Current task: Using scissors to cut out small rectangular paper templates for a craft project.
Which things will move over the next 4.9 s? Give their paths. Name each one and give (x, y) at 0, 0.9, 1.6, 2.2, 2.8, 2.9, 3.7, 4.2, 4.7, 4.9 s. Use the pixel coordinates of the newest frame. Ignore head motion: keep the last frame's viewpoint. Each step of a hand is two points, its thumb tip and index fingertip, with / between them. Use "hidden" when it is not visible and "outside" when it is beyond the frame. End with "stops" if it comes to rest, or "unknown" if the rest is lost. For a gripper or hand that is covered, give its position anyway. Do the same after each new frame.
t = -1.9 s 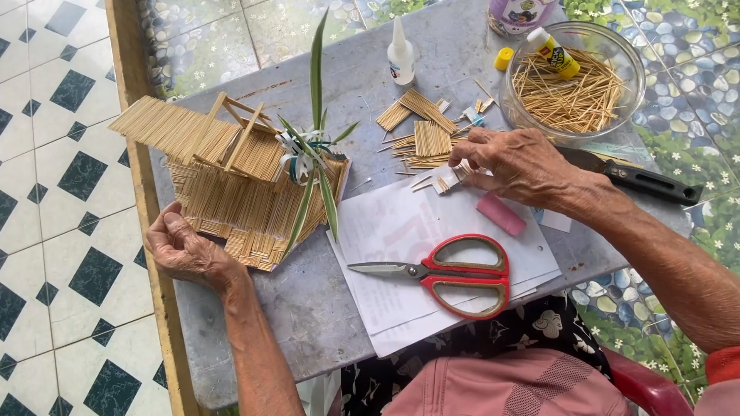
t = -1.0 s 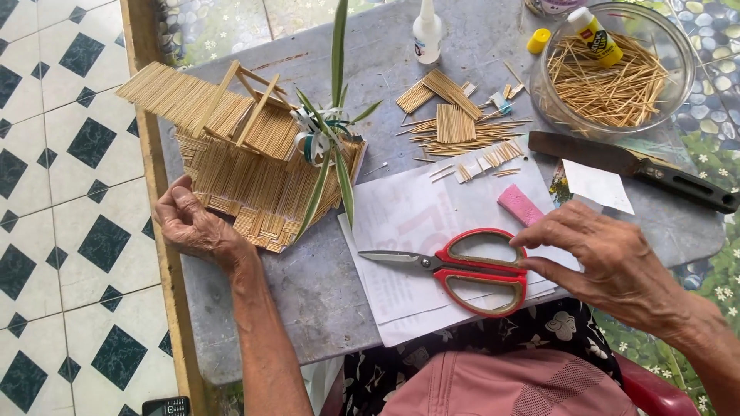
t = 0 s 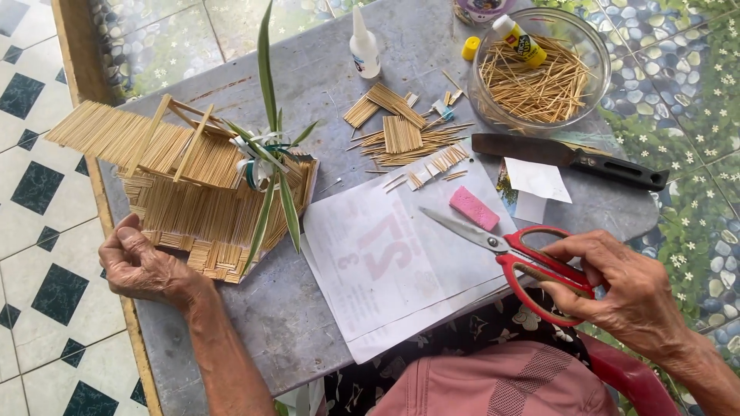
red-handled scissors: (518, 254) (545, 216) (539, 211) stops
left hand: (123, 235)/(136, 227) (120, 231)/(133, 221) (116, 234)/(127, 221) (110, 240)/(120, 226) (113, 238)/(129, 226) (115, 238)/(128, 225) (124, 232)/(132, 222) (124, 235)/(135, 222) (118, 232)/(128, 223) (117, 233)/(125, 224)
right hand: (544, 284)/(550, 254) (573, 243)/(577, 212) (531, 254)/(529, 237) (383, 306)/(375, 298) (386, 293)/(382, 287) (387, 293)/(383, 286) (392, 287)/(392, 282) (397, 294)/(396, 288) (425, 131)/(400, 126) (416, 139)/(381, 140)

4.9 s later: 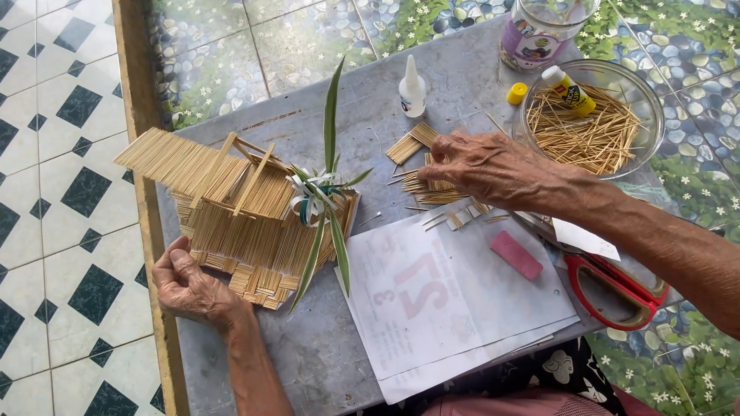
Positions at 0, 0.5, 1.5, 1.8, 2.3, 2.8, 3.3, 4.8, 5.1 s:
rectangular paper card with printed back: hidden hidden hidden hidden hidden hidden hidden (496, 368) (487, 352)
square toothpick panel: (439, 176) (450, 167) (457, 159) (465, 152) (461, 143) stops
left hand: (174, 250)/(182, 242) (173, 251)/(181, 242) (171, 249)/(179, 241) (174, 251)/(182, 241) (177, 253)/(188, 244) (178, 255)/(188, 244) (172, 263)/(180, 248) (418, 377)/(419, 354) (418, 376)/(416, 351)
right hand: (463, 178)/(428, 177) (451, 183)/(427, 156) (442, 177)/(440, 153) (447, 166)/(453, 160) (447, 131)/(454, 120) (519, 180)/(519, 179) (529, 358)/(514, 321) (504, 396)/(492, 364) (492, 384)/(485, 334)

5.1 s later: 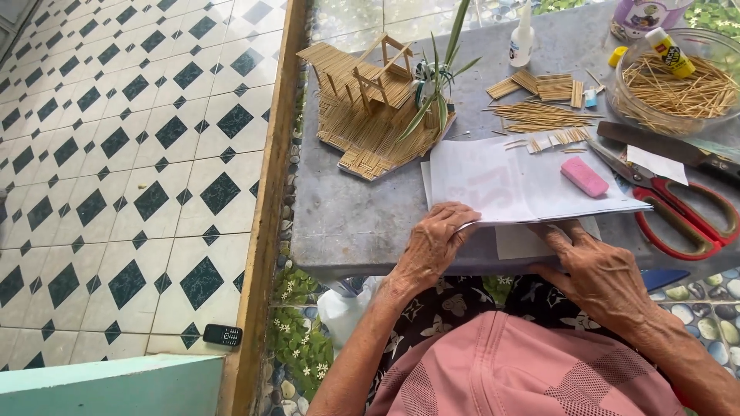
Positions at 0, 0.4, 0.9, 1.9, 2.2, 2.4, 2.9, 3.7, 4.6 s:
rectangular paper card with printed back: (539, 240) (540, 240) (542, 245) (545, 257) (545, 278) (571, 279) (544, 272) (540, 260) (539, 254)
stack of white calendar sheets: (532, 180) (533, 179) (530, 183) (529, 189) (528, 196) stops
left hand: (477, 228)/(479, 214) (476, 228)/(478, 215) (477, 232)/(478, 219) (480, 234)/(480, 220) (490, 265)/(485, 224) (503, 291)/(489, 224) (525, 272)/(516, 255) (519, 251)/(521, 258) (509, 248)/(507, 258)
right hand: (537, 269)/(541, 224) (528, 273)/(536, 217) (538, 271)/(544, 228) (547, 268)/(534, 259) (559, 285)/(548, 277) (573, 283)/(597, 295) (561, 269)/(554, 270) (559, 280)/(560, 268) (565, 277)/(560, 266)

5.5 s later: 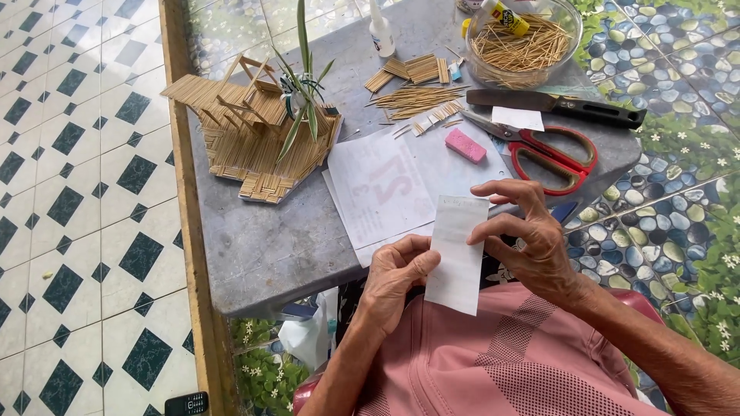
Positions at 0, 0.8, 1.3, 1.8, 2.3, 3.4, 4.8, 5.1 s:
rectangular paper card with printed back: (457, 254) (451, 249) (423, 226) (410, 222) (413, 222) (408, 246) (414, 221) (414, 220)
left hand: (435, 248)/(442, 246) (445, 251)/(441, 254) (413, 235)/(413, 239) (405, 232)/(402, 238) (406, 236)/(403, 239) (384, 225)/(381, 224) (429, 245)/(421, 231) (427, 245)/(422, 231)
right hand: (474, 235)/(469, 239) (479, 217)/(473, 220) (467, 227)/(459, 228) (453, 246)/(455, 254) (454, 249)/(458, 258) (446, 274)/(451, 277) (454, 248)/(453, 254) (454, 246)/(454, 253)

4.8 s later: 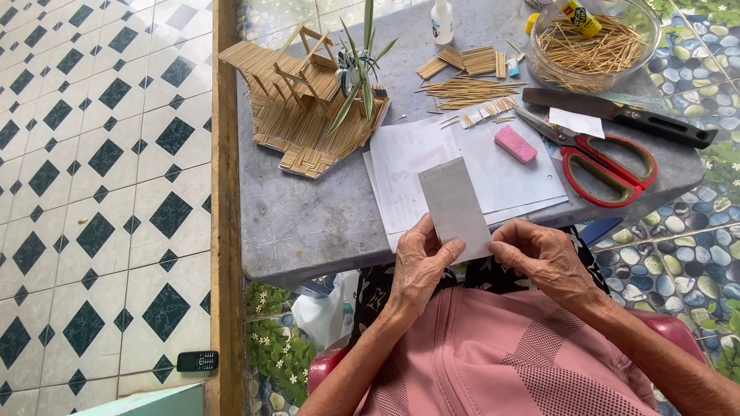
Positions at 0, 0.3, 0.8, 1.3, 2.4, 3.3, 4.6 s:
rectangular paper card with printed back: (456, 211) (456, 210) (456, 211) (451, 209) (442, 208) (448, 205) (438, 207)
left hand: (471, 236)/(463, 222) (468, 237)/(463, 222) (468, 238)/(465, 222) (458, 236)/(457, 218) (448, 233)/(449, 223) (456, 229)/(455, 223) (445, 229)/(446, 220)
right hand: (491, 244)/(489, 251) (492, 243)/(491, 249) (494, 242)/(491, 247) (493, 243)/(492, 250) (495, 239)/(489, 241) (499, 231)/(489, 235) (498, 78)/(477, 75)

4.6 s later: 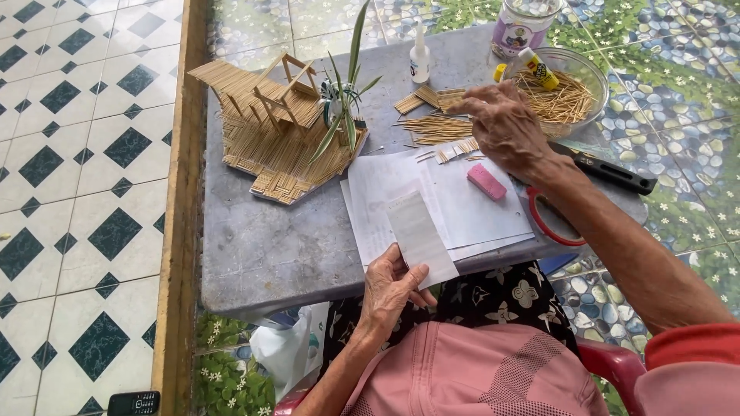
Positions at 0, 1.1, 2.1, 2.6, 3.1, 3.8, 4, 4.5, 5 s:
right hand: (477, 119)/(456, 115) (457, 116)/(439, 112) (448, 258)/(445, 259) (452, 263)/(447, 267) (456, 262)/(451, 268) (453, 264)/(449, 263) stops

